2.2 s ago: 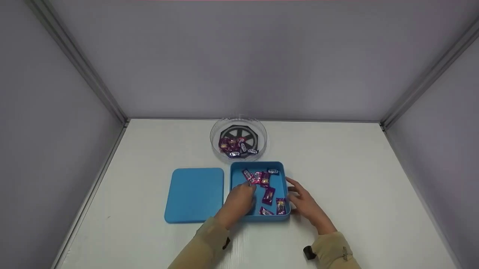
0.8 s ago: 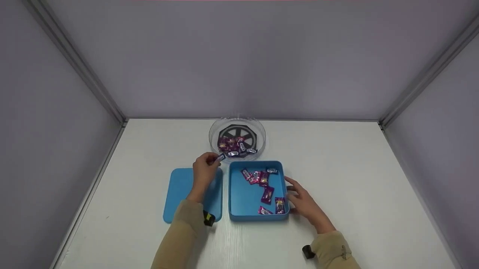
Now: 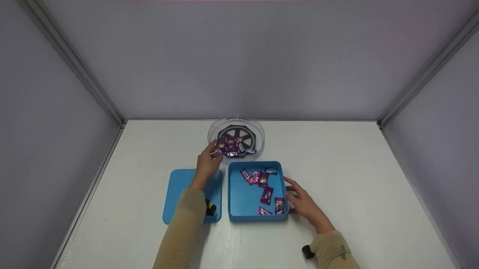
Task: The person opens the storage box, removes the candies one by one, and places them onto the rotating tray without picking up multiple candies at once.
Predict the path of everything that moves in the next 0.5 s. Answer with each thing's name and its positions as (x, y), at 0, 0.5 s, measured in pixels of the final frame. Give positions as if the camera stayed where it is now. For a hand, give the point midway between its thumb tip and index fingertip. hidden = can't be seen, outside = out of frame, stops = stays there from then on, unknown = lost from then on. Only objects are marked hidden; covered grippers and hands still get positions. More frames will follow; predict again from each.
left hand: (217, 147) (229, 159)

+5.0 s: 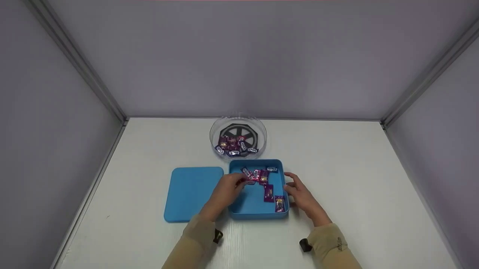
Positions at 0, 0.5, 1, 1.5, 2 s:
small pink wrapped candy: (249, 182) (234, 170) (225, 162) (231, 154) (234, 152)
left hand: (247, 182) (232, 170) (221, 163) (227, 155) (229, 150)

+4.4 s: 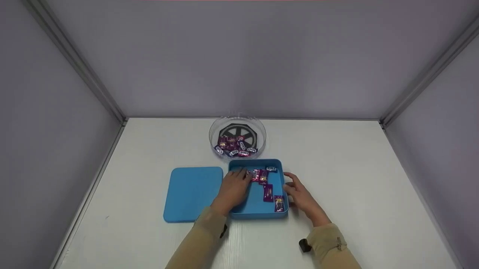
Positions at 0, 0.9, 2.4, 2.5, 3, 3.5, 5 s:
small pink wrapped candy: hidden hidden (245, 177) (243, 176) (231, 170) (224, 161) (234, 147)
left hand: (248, 178) (247, 183) (245, 179) (243, 177) (231, 170) (221, 160) (228, 148)

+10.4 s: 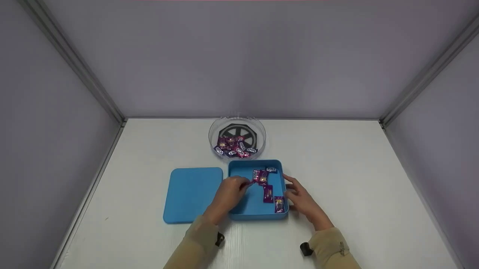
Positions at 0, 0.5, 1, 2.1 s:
small pink wrapped candy: (249, 184) (235, 173) (227, 168) (217, 141)
left hand: (249, 184) (234, 174) (225, 168) (214, 143)

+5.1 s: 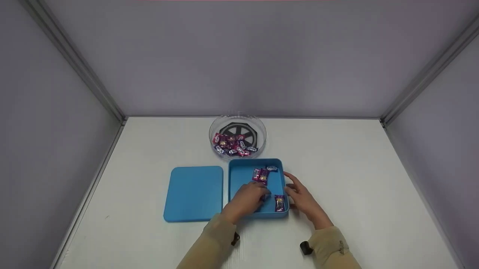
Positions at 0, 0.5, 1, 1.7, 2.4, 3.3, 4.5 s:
large purple wrapped candy: (266, 193) (262, 194) (259, 195) (254, 189) (249, 181) (230, 159) (240, 147)
left hand: (267, 197) (261, 199) (258, 199) (255, 193) (249, 180) (227, 160) (235, 144)

